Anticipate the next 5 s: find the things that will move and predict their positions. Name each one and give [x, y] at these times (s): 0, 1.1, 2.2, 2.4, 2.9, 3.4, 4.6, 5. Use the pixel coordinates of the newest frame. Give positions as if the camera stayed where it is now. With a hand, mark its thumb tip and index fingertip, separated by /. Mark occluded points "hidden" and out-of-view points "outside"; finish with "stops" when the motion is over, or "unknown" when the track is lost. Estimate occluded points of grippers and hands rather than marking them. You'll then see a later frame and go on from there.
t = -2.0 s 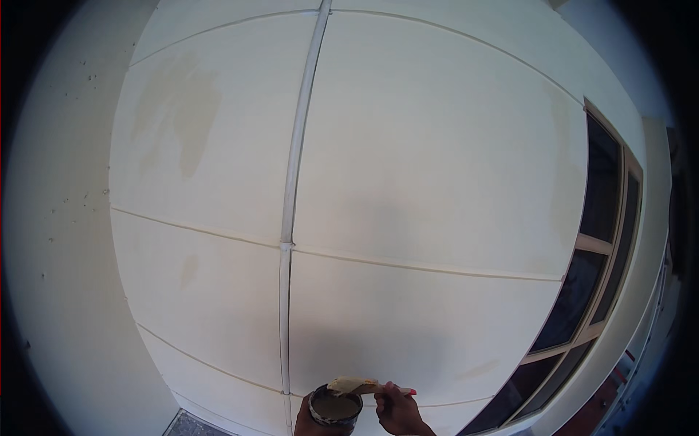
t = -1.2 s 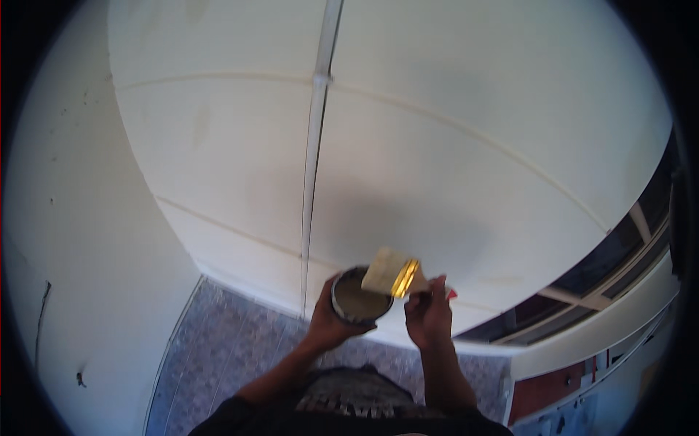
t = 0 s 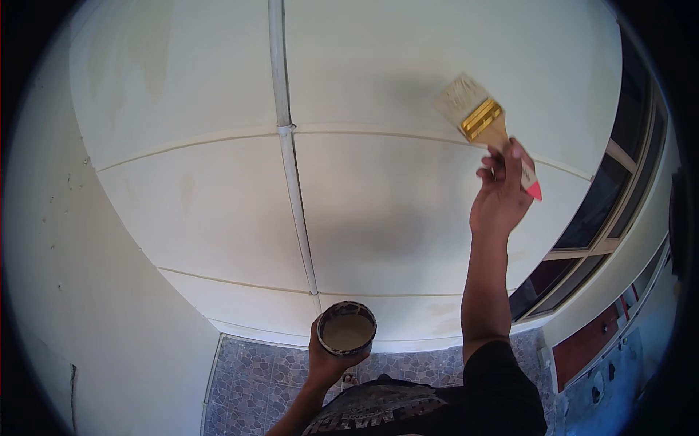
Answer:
paintbrush with red-tipped wooden handle: [488, 128] [387, 65] [367, 88] [388, 41] [365, 46] [341, 52] [341, 16] [338, 51]
right hand: [517, 147]/[508, 138] [394, 78]/[387, 62] [376, 101]/[366, 88] [380, 41]/[390, 37] outside [336, 62]/[355, 52] [348, 17]/[343, 11] outside

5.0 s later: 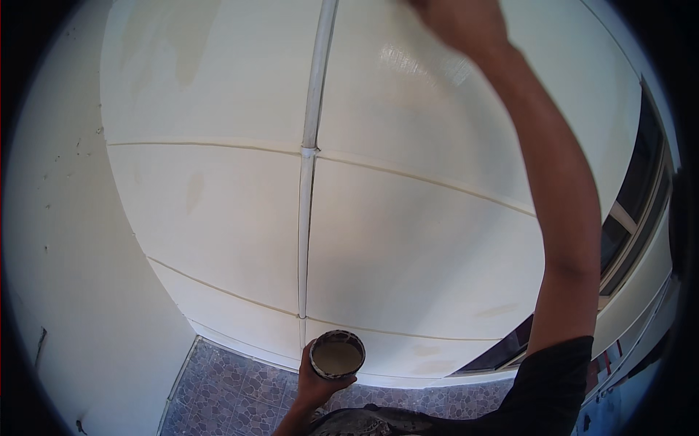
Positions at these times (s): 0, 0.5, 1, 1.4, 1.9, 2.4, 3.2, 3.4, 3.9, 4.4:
paintbrush with red-tipped wooden handle: [381, 84] [370, 132] [512, 82] [361, 158] [547, 105] [367, 166] [475, 105] [411, 139] [574, 56] [435, 128]
right hand: outside [364, 148]/[365, 137] [512, 89]/[515, 81] [360, 174]/[357, 162] [546, 106]/[549, 100] [368, 186]/[368, 168] [479, 123]/[474, 103] [420, 158]/[416, 142] [570, 52]/[572, 48] [442, 139]/[437, 129]

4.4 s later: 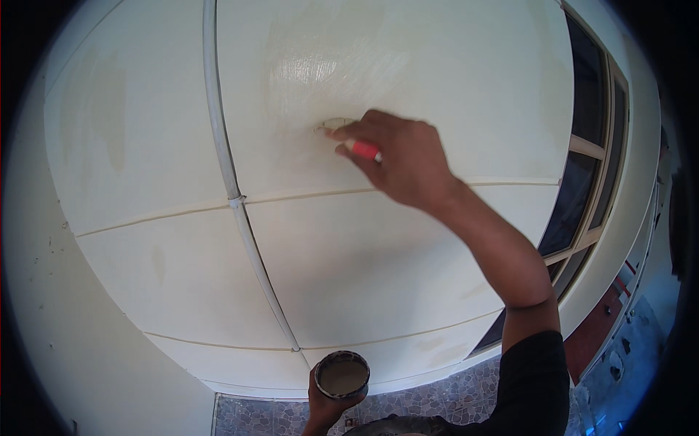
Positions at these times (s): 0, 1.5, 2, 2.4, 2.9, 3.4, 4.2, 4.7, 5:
paintbrush with red-tipped wooden handle: [342, 138] [493, 68] [339, 182] [499, 140] [361, 180] [481, 173] [367, 195] [512, 173] [381, 190]
small black can of beige paint: [342, 375] hidden [343, 378] [337, 380] [331, 383] [329, 385] [335, 384] [330, 382] [336, 380]
right hand: [352, 147]/[344, 139] [497, 73]/[500, 66] [339, 191]/[338, 174] [502, 145]/[505, 139] [362, 199]/[358, 183] [490, 182]/[491, 174] [372, 204]/[371, 189] [512, 180]/[518, 173] [380, 208]/[381, 195]

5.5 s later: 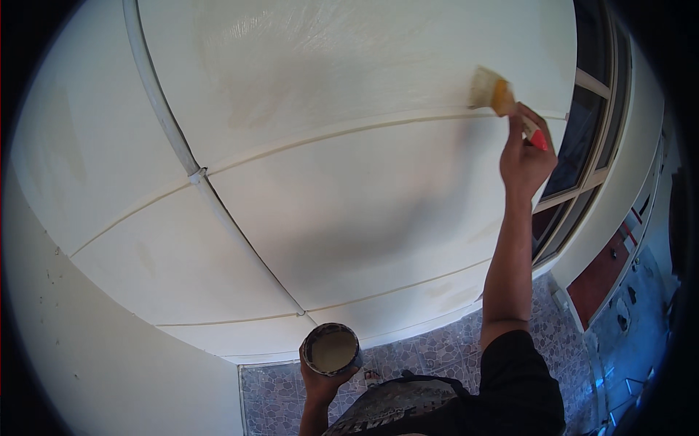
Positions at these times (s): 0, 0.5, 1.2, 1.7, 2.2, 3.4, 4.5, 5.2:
paintbrush with red-tipped wooden handle: [508, 104] [341, 131] [332, 130] [259, 163] [365, 111] [226, 176] [223, 173] [186, 50]
small black can of beige paint: [330, 350] [327, 348] [309, 333] [303, 347] [274, 376] [286, 359] stops
left hand: [357, 369]/[320, 338] [354, 366]/[317, 336] [334, 354]/[294, 319] [326, 371]/[290, 332] [298, 400]/[263, 361] [308, 385]/[275, 343] [301, 382]/[266, 341] [304, 381]/[266, 343]
right hand: [514, 114]/[519, 106] [341, 152]/[343, 137] [342, 156]/[332, 141] [272, 174]/[263, 159] [373, 129]/[375, 113] [240, 194]/[231, 184] [237, 192]/[222, 179] [206, 61]/[189, 58]

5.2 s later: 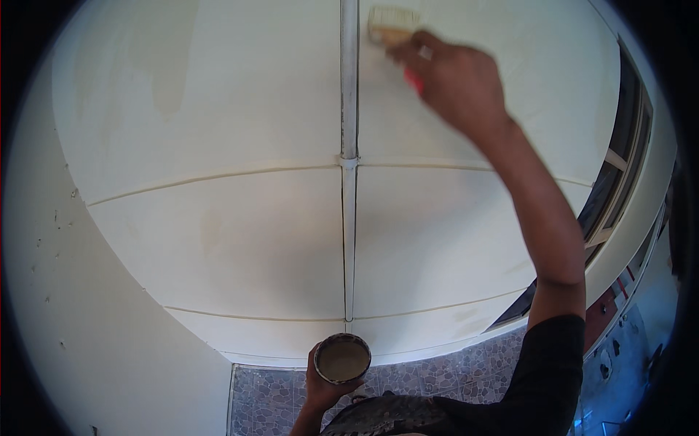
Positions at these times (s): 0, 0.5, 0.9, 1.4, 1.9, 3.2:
paintbrush with red-tipped wooden handle: [400, 46] [391, 139] [390, 152] [389, 166] [447, 19] [421, 67]
right hand: [416, 67]/[399, 55] [408, 149]/[396, 141] outside [410, 187]/[399, 179] [438, 17]/[435, 12] [433, 76]/[430, 62]

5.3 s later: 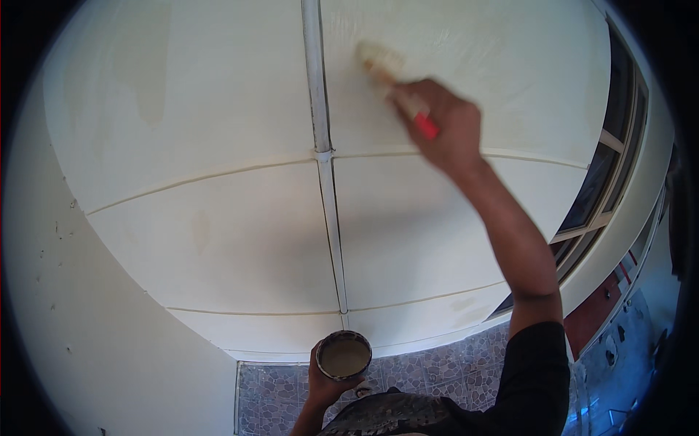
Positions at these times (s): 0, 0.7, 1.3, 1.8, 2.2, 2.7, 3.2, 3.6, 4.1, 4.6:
paintbrush with red-tipped wooden handle: [394, 86] [463, 44] [444, 103] [360, 150] [480, 76] [357, 152] [514, 148] [417, 151] [494, 133] [351, 142]
right hand: [397, 100]/[400, 89] [462, 50]/[468, 42] [447, 111]/[449, 100] [365, 170]/[363, 164] [481, 81]/[485, 72] [359, 175]/[362, 165] [516, 158]/[521, 151] [414, 168]/[418, 159] [497, 142]/[501, 135] [370, 160]/[355, 149]

